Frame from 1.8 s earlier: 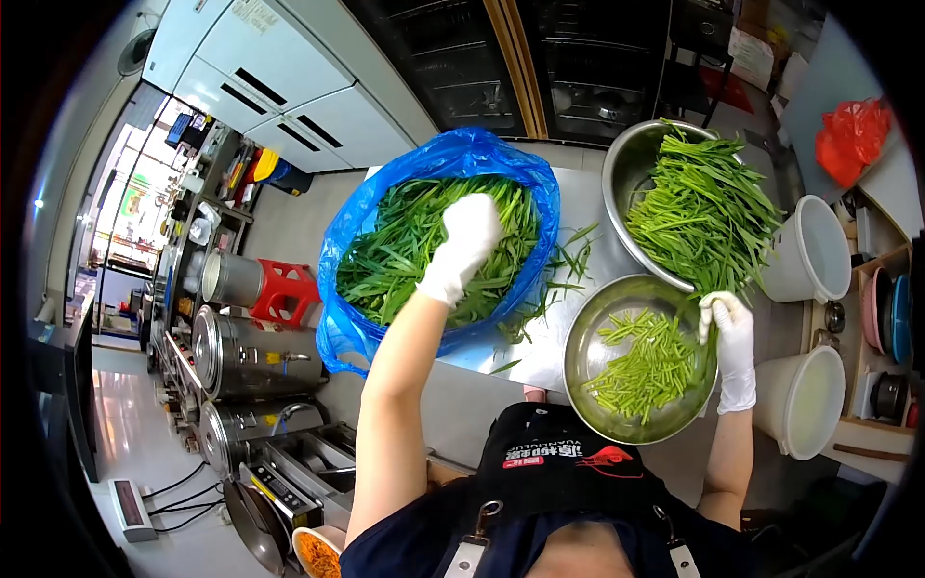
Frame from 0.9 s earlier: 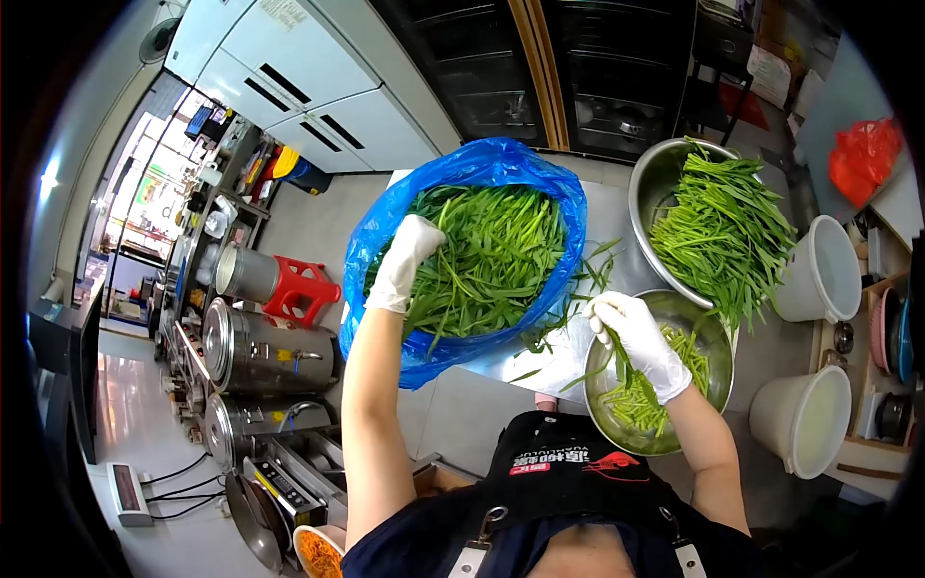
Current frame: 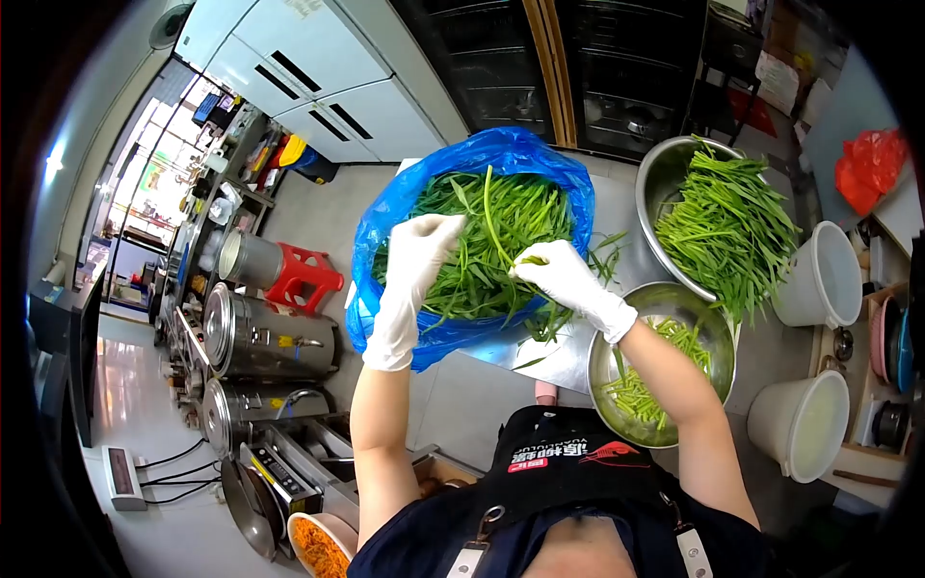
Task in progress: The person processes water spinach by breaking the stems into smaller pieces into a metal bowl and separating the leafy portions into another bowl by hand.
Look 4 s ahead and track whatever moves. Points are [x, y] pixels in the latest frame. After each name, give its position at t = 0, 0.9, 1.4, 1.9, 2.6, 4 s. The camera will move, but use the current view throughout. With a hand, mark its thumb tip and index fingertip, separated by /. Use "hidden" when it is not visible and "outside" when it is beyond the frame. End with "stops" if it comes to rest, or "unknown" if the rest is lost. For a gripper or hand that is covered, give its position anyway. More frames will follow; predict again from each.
bunch of water spinach leaves: [546, 296] [605, 259] [613, 278] [748, 301] [709, 343] [650, 346]
thin water spinach stalk: [493, 231] [551, 262] [564, 285] [628, 310] hidden hidden
branching water spinach stalk: hidden hidden hidden hidden [537, 193] [354, 177]
left hand: [463, 222]/[459, 227] [510, 270]/[506, 268] [560, 292]/[559, 296] [628, 316]/[625, 303] [543, 168]/[535, 163] [241, 228]/[244, 216]
right hand: [515, 273]/[516, 273] [594, 220]/[591, 216] [570, 293]/[572, 286] [768, 283]/[760, 284] [714, 309]/[703, 313] [642, 294]/[635, 305]

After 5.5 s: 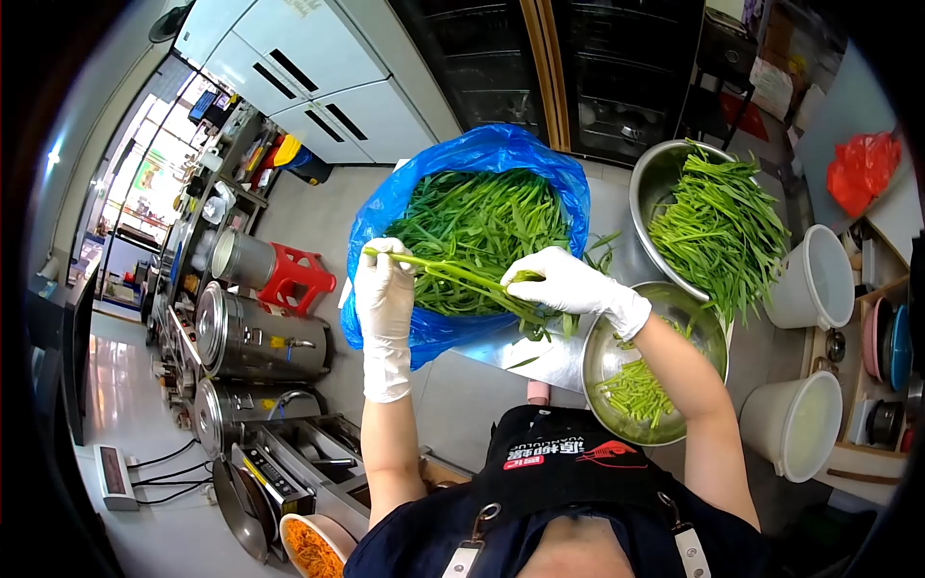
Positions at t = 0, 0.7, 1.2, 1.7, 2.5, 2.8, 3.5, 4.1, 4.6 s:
bunch of water spinach leaves: [552, 314] [600, 265] [610, 256] [718, 291] [726, 339] [714, 335] [656, 329] [624, 264] [598, 277]
branching water spinach stalk: [460, 275] [506, 247] [518, 276] hidden hidden hidden hidden hidden hidden
small water spinach sprig: hidden hidden hidden hidden hidden [518, 200] [446, 191] [532, 232] [550, 248]
left hand: [384, 257]/[385, 244] [446, 262]/[447, 252] [510, 274]/[515, 288] [622, 345]/[626, 330] [544, 201]/[544, 200] [527, 178]/[526, 176] [437, 160]/[436, 156] [505, 196]/[502, 189] [527, 214]/[522, 207]
right hand: [514, 289]/[508, 286] [588, 219]/[584, 229] [535, 287]/[524, 272] [730, 251]/[720, 251] [764, 299]/[752, 304] [736, 290]/[727, 293] [636, 282]/[638, 288] [613, 237]/[615, 228] [580, 239]/[581, 240]

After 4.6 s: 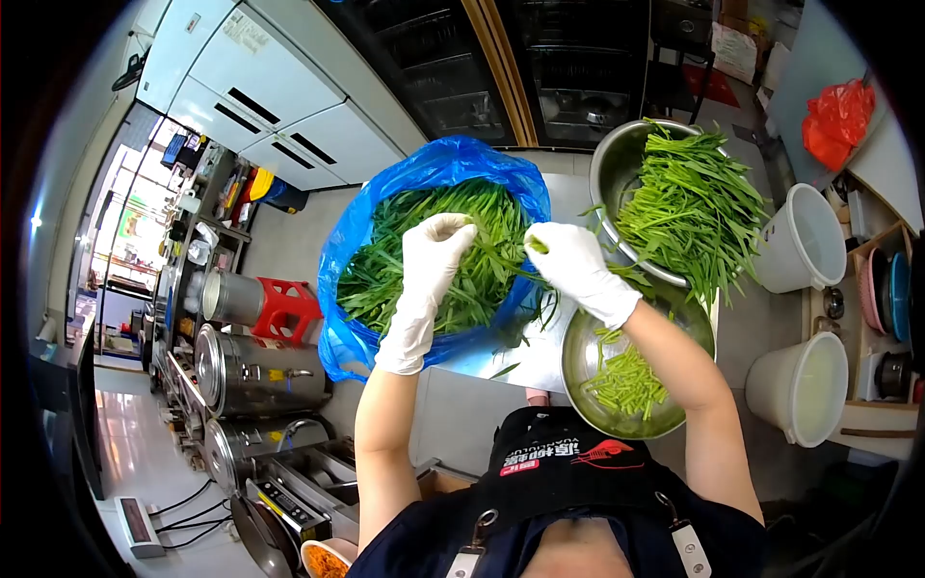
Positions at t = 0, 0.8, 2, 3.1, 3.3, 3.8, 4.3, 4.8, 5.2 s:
bunch of water spinach leaves: [556, 282] [614, 267] [543, 308] [689, 308] [713, 338] [685, 356] [667, 343] [642, 331] [635, 324]
small water spinach sprig: [502, 260] [500, 300] [507, 300] [605, 326] hidden hidden hidden hidden hidden
long leafy water spinach stalk: hidden hidden hidden hidden hidden hidden [428, 227] [319, 211] [390, 247]
left hand: [473, 230]/[469, 223] [463, 256]/[462, 243] [501, 280]/[498, 260] [600, 337]/[602, 313] [545, 273]/[538, 259] [491, 200]/[487, 204] [417, 213]/[416, 208] [303, 210]/[302, 195] [352, 249]/[354, 237]
right hand: [531, 246]/[534, 246] [565, 234]/[565, 225] [503, 274]/[515, 266] [711, 247]/[702, 249] [755, 270]/[742, 276] [725, 303]/[711, 311] [695, 275]/[686, 288] [636, 260]/[630, 276] [607, 270]/[608, 280]

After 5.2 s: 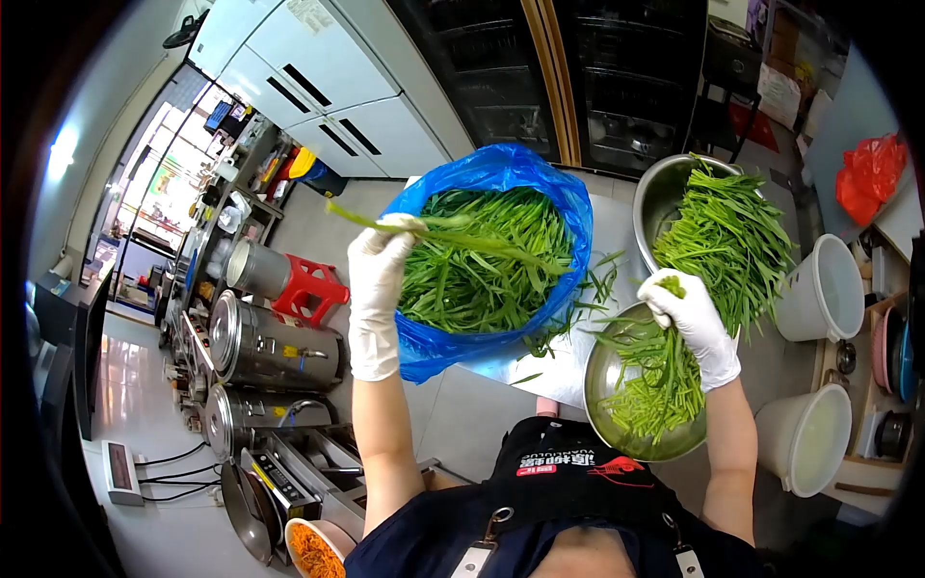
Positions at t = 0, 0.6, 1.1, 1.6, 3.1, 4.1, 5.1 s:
bunch of water spinach leaves: [665, 344] [601, 328] [624, 320] [602, 313] [636, 296] [608, 310] [576, 350]
long leafy water spinach stalk: [448, 238] [455, 288] [411, 310] [443, 308] [503, 288] [513, 298] [534, 309]
left hand: [411, 234]/[414, 223] [422, 287]/[422, 272] [343, 330]/[334, 308] [389, 311]/[384, 293] [437, 288]/[454, 268] [464, 299]/[485, 279] [511, 304]/[533, 288]
right hand: [646, 290]/[646, 300] [550, 294]/[551, 289] [581, 273]/[581, 262] [540, 299]/[536, 286] [618, 247]/[613, 250] [595, 253]/[589, 260] [553, 305]/[548, 314]

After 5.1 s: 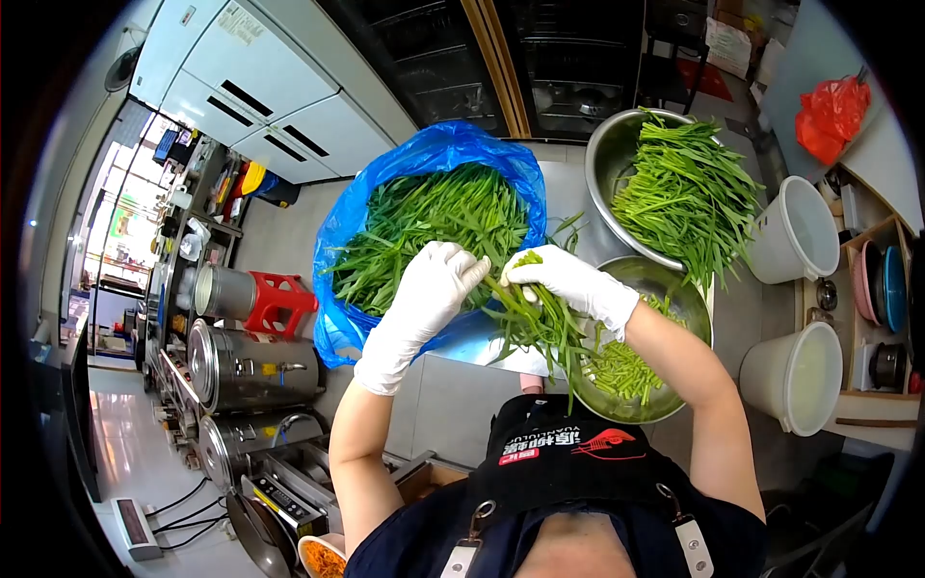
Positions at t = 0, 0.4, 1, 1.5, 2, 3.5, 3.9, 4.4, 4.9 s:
bunch of water spinach leaves: [542, 321] [562, 326] [776, 227] [689, 206] [672, 217] hidden hidden hidden hidden
long leafy water spinach stalk: [491, 285] [518, 275] [597, 315] [610, 324] hidden hidden hidden hidden hidden
left hand: [467, 283]/[486, 263] [486, 271]/[512, 255] [586, 318]/[599, 311] [607, 357]/[609, 349] [554, 324]/[550, 295] [468, 264]/[464, 207] [441, 235]/[439, 219] [424, 248]/[425, 227] [428, 232]/[421, 210]
right hand: [510, 277]/[507, 288] [531, 286]/[523, 295] [770, 168]/[760, 172] [628, 200]/[627, 193] [633, 185]/[634, 157] [534, 265]/[531, 264] [564, 273]/[561, 274] [555, 258]/[552, 259] [477, 213]/[489, 230]

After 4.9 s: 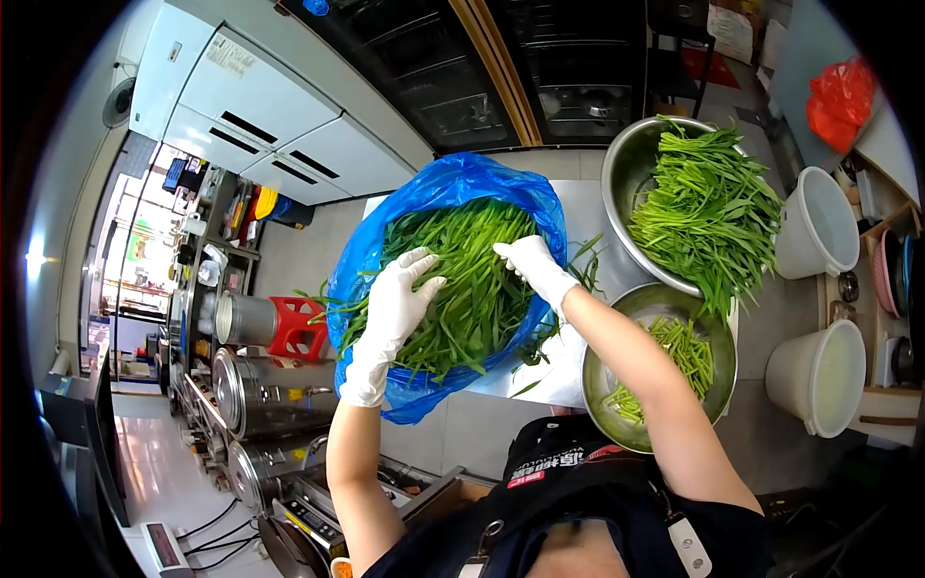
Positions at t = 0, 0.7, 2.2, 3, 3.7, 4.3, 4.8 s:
bundle of water spinach stalks: [488, 275] [476, 270] [458, 307] [467, 308] stops
single water spinach stalk: hidden hidden hidden [477, 338] [496, 357] [547, 352] [616, 368]
left hand: [442, 282]/[433, 258] [419, 244]/[411, 226] [396, 339]/[393, 328] [392, 370]/[391, 359] [442, 383]/[444, 370] [509, 379]/[515, 369] [595, 385]/[606, 372]
right hand: [492, 249]/[507, 264] [463, 279]/[472, 277] [523, 316]/[521, 304] [586, 306]/[581, 296] [552, 353]/[545, 344] [592, 326]/[585, 321] [626, 326]/[620, 322]

